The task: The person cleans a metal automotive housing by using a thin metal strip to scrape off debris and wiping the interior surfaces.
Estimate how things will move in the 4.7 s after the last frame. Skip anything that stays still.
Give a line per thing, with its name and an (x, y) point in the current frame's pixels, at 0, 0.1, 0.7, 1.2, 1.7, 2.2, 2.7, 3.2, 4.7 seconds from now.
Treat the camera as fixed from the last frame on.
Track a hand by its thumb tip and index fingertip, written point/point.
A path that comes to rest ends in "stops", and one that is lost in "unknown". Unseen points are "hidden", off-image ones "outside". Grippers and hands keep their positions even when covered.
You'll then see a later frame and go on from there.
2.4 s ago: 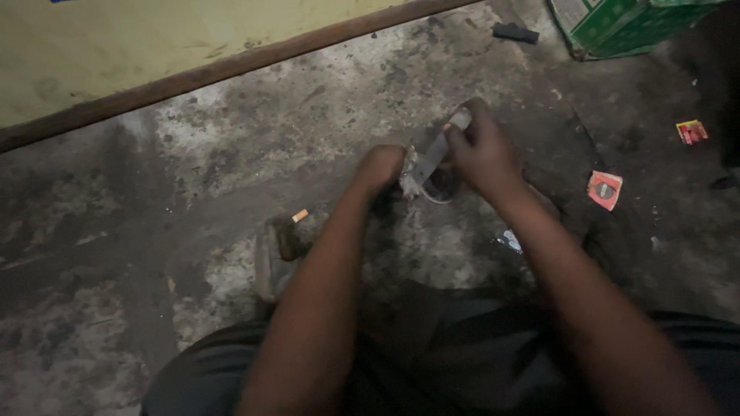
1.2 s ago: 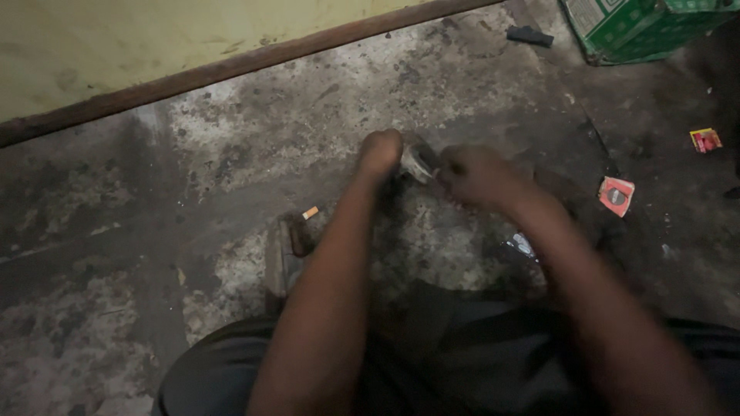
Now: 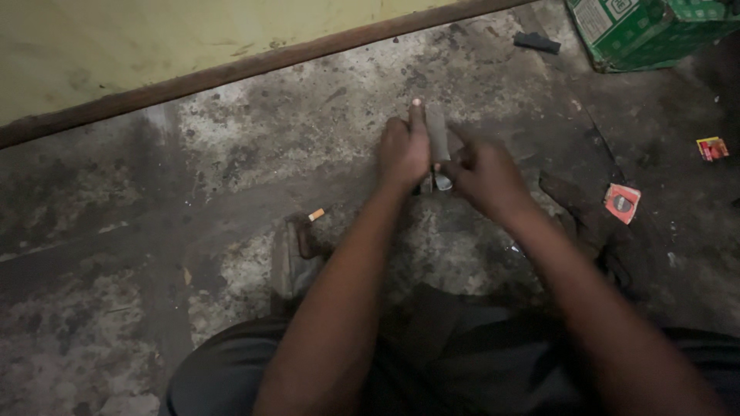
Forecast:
round metal housing: (437, 177) (436, 178) (433, 167) (422, 166) (412, 165) (405, 158) (415, 119) (432, 120) (438, 121)
thin metal strip: (437, 139) (438, 139) (436, 140) (440, 151) (423, 180) (424, 174) (451, 159) (481, 142) (470, 147)
left hand: (416, 104)/(407, 131) (414, 104)/(406, 131) (416, 128)/(406, 136) (409, 112)/(401, 126) (392, 125)/(397, 127) (390, 126)/(402, 136) (375, 86)/(395, 82) (391, 91)/(411, 85) (403, 105)/(407, 87)
right hand: (441, 170)/(451, 126) (439, 170)/(450, 126) (437, 169)/(445, 166) (446, 175)/(450, 144) (435, 203)/(431, 162) (431, 212)/(426, 156) (493, 137)/(499, 133) (489, 130)/(479, 124) (475, 165)/(474, 159)

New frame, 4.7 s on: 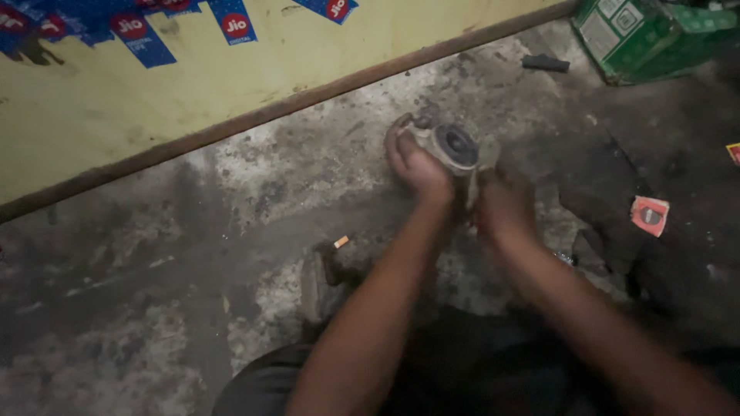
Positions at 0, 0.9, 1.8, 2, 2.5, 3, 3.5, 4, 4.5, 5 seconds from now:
round metal housing: (447, 146) (481, 140) (448, 123) (464, 133) (429, 123) (443, 113) (462, 131) (455, 129) (458, 125) (448, 109)
thin metal strip: (482, 168) (496, 163) (491, 133) (497, 164) (465, 160) (473, 168) (476, 115) (474, 134) (467, 127) (476, 129)
left hand: (413, 133)/(416, 116) (458, 101)/(492, 125) (422, 116)/(437, 85) (433, 117)/(450, 87) (402, 99)/(420, 88) (403, 98)/(415, 80) (404, 89)/(458, 80) (385, 88)/(441, 82) (391, 87)/(443, 105) (368, 68)/(449, 61)
right hand: (488, 184)/(487, 178) (510, 160)/(503, 172) (501, 142)/(492, 133) (505, 139)/(492, 135) (478, 160)/(463, 165) (486, 158)/(476, 171) (503, 122)/(496, 110) (494, 142)/(495, 132) (494, 144)/(483, 125) (519, 141)/(501, 127)

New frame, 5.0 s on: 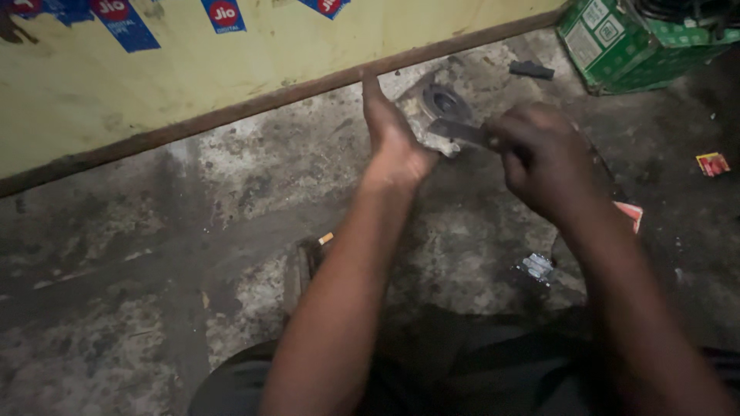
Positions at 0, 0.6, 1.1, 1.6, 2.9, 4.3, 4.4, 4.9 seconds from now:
round metal housing: (437, 113) (429, 100) (402, 112) (364, 159) (357, 163) stops
thin metal strip: (465, 133) (449, 143) (442, 148) (345, 394) (337, 339) (358, 297) (372, 266) (344, 312)
left hand: (360, 68)/(439, 66) (352, 66)/(419, 54) (335, 81)/(390, 74) (320, 123)/(350, 126) (303, 143)/(342, 134) (301, 142)/(328, 131) (303, 148)/(344, 140) (301, 150)/(347, 141)
right hand: (506, 147)/(489, 132) (463, 159)/(456, 127) (451, 166)/(454, 146) (386, 383)/(395, 380) (373, 334)/(363, 321) (386, 290)/(382, 290) (385, 281)/(380, 285) (375, 304)/(372, 309)

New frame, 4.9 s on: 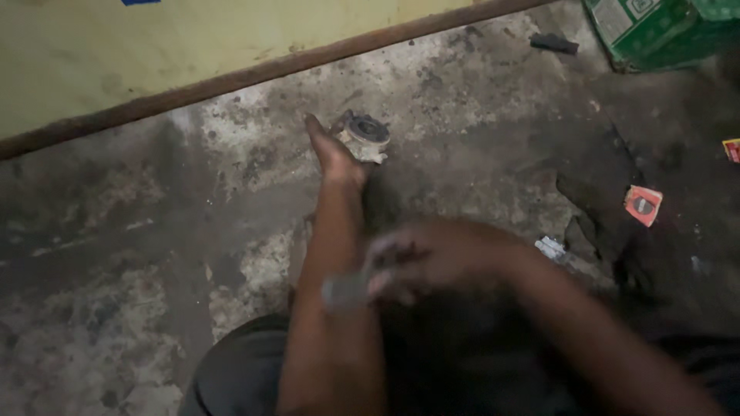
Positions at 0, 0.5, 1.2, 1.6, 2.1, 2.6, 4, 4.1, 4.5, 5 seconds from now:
round metal housing: (364, 136) (363, 142) (370, 138) (366, 130) (404, 146) (422, 106) (443, 36) (445, 34) (446, 42) (440, 56)
thin metal strip: (351, 290) (361, 279) (348, 321) (372, 222) (423, 168) (431, 141) (482, 94) (483, 92) (481, 102) (468, 110)
left hand: (308, 121)/(357, 113) (303, 117)/(353, 109) (310, 113)/(351, 112) (313, 115)/(358, 111) (351, 99)/(404, 110) (345, 81)/(405, 77) (330, 3)/outside (332, 3)/outside (348, 17)/outside (356, 33)/(415, 16)
right hand: (385, 283)/(380, 288) (383, 280)/(387, 286) (383, 292)/(380, 293) (397, 229)/(394, 230) (437, 179)/(418, 147) (450, 161)/(438, 131) (493, 123)/(489, 74) (494, 124)/(489, 76) (503, 128)/(494, 80) (489, 142)/(482, 83)

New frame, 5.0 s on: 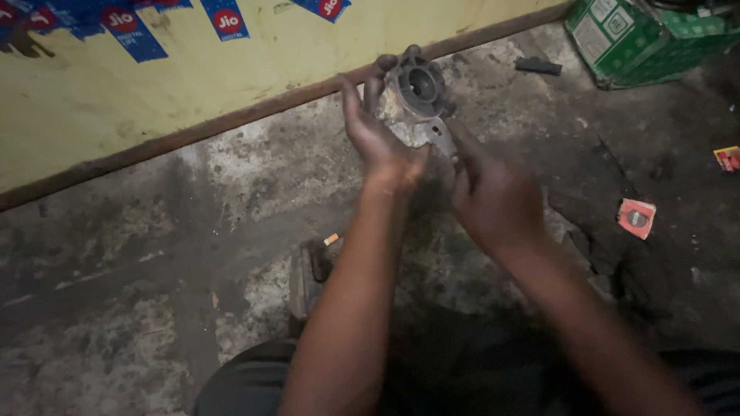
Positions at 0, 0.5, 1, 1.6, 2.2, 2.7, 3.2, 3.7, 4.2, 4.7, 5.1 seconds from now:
round metal housing: (415, 94) (412, 87) (408, 103) (417, 80) (409, 65) (422, 68) (446, 65) (422, 74) (433, 76) (470, 92) (426, 67)
thin metal strip: (443, 140) (443, 132) (434, 134) (452, 121) (435, 120) (438, 122) (448, 127) (436, 129) (445, 132) (447, 127) (435, 131)
left hand: (339, 79)/(391, 61) (371, 70)/(385, 49) (368, 77)/(389, 62) (361, 55)/(396, 41) (364, 52)/outside (377, 53)/(409, 2) (396, 39)/(430, 13) (372, 43)/(409, 18) (374, 39)/(422, 17) (414, 55)/(450, 45) (353, 43)/(407, 18)
right hand: (465, 167)/(452, 116) (464, 166)/(448, 114) (461, 168)/(440, 116) (469, 145)/(458, 104) (451, 148)/(445, 115) (451, 151)/(452, 118) (455, 154)/(458, 117) (450, 155)/(448, 125) (454, 152)/(458, 122) (450, 145)/(450, 116) (446, 153)/(448, 125)

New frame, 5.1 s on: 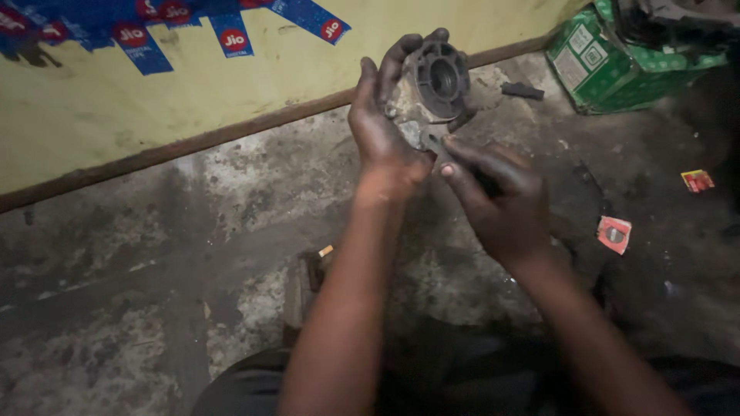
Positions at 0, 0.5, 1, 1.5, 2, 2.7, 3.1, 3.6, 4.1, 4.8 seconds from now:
round metal housing: (430, 90) (435, 93) (439, 92) (438, 90) (443, 98) (447, 103) (444, 97) (454, 116) (439, 107) (455, 89)
thin metal strip: (439, 150) (435, 140) (436, 146) (446, 150) (445, 144) (449, 137) (451, 142) (452, 140) (443, 145) (448, 130)
left hand: (363, 65)/(414, 45) (360, 58)/(421, 49) (360, 59)/(422, 44) (360, 57)/(422, 40) (397, 65)/(441, 55) (411, 75)/(444, 65) (403, 66)/(437, 53) (418, 89)/(448, 83) (409, 79)/(442, 73) (422, 59)/(461, 65)
right hand: (449, 171)/(451, 145) (446, 166)/(447, 137) (446, 164)/(449, 135) (455, 164)/(456, 135) (454, 163)/(458, 133) (458, 160)/(460, 132) (457, 165)/(459, 141) (456, 163)/(457, 136) (454, 162)/(453, 134) (457, 157)/(459, 123)

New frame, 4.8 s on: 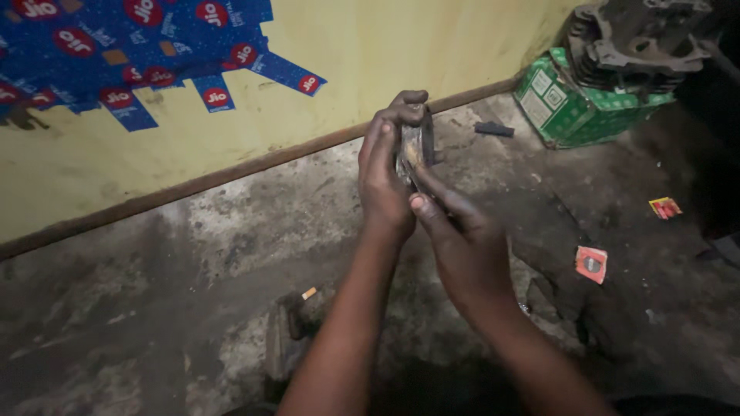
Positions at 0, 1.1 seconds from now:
thin metal strip: (413, 180) (420, 199)
left hand: (385, 121)/(420, 124) (317, 122)/(402, 109)
right hand: (422, 204)/(423, 173) (419, 219)/(414, 185)

